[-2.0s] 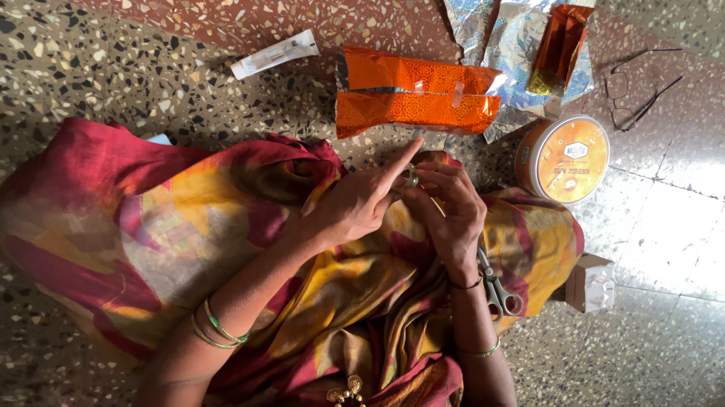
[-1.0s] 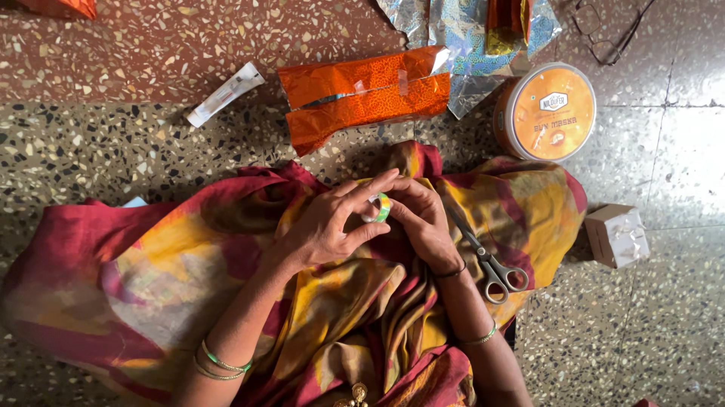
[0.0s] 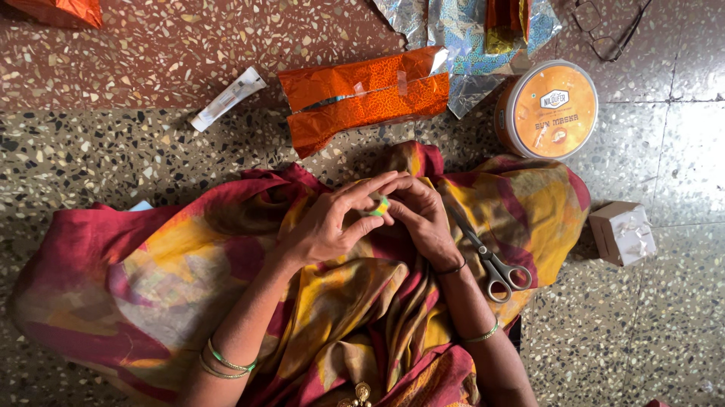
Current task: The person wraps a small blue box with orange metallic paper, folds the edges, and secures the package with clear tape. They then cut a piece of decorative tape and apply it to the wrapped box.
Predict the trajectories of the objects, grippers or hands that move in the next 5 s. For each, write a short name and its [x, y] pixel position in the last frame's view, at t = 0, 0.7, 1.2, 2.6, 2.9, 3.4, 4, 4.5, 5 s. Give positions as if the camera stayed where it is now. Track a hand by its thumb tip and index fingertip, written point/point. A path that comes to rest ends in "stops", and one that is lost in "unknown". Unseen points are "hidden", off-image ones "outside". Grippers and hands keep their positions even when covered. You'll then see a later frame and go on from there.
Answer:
left hand: [382, 219]/[392, 171] [380, 218]/[386, 201] [381, 220]/[385, 202] [380, 212]/[371, 194] [380, 218]/[376, 196] [380, 217]/[372, 196] stops
right hand: [385, 202]/[384, 194] [394, 199]/[382, 187] [390, 200]/[373, 205] [388, 203]/[386, 188] stops

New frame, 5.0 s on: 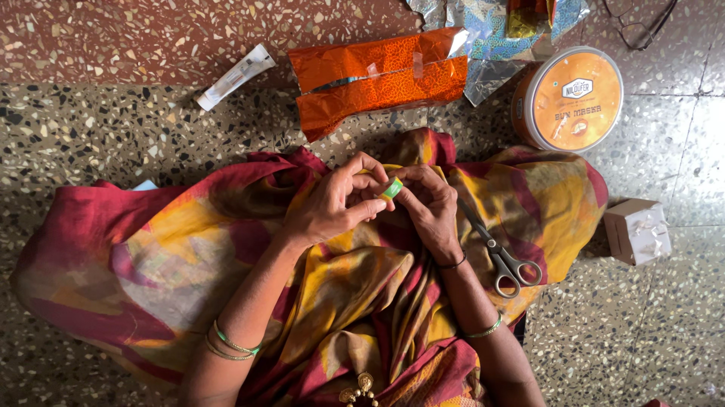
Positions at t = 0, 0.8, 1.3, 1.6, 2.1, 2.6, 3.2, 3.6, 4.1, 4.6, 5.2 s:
small green and yellow tape roll: [391, 189] [390, 188] [386, 189] [390, 187] [385, 188] [383, 186] [385, 188] [385, 187] [382, 188] [381, 187] [376, 177]
left hand: [384, 203]/[382, 182] [385, 198]/[381, 181] [386, 196]/[377, 182] [387, 200]/[384, 181] [387, 198]/[377, 183] [386, 199]/[373, 182] [380, 200]/[379, 180] [379, 197]/[375, 182] [374, 201]/[377, 180] [377, 196]/[376, 181] [370, 183]/[375, 172]
right hand: [394, 187]/[395, 177] [394, 189]/[395, 178] [389, 191]/[398, 179] [391, 187]/[391, 173] [389, 190]/[394, 175] [388, 190]/[386, 171] [390, 186]/[393, 172] [388, 187]/[391, 173] [387, 187]/[390, 173] [385, 191]/[386, 175] [388, 194]/[384, 162]

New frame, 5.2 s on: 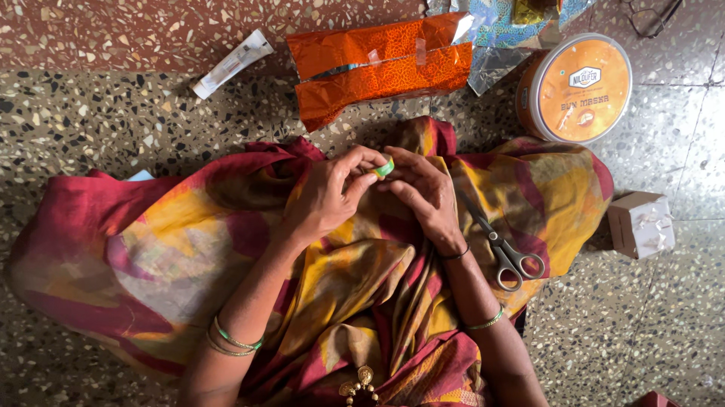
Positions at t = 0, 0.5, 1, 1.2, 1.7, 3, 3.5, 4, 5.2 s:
small green and yellow tape roll: [383, 168] [383, 179] [384, 184] [383, 181] [382, 184] [381, 183] [381, 182] [381, 181] [385, 176]
right hand: [394, 187]/[392, 153] [393, 185]/[391, 165] [394, 180]/[389, 168] [393, 189]/[390, 167] [392, 188]/[389, 167] [392, 186]/[387, 164] [395, 185]/[387, 168] [393, 184]/[389, 164] [395, 181]/[390, 157]

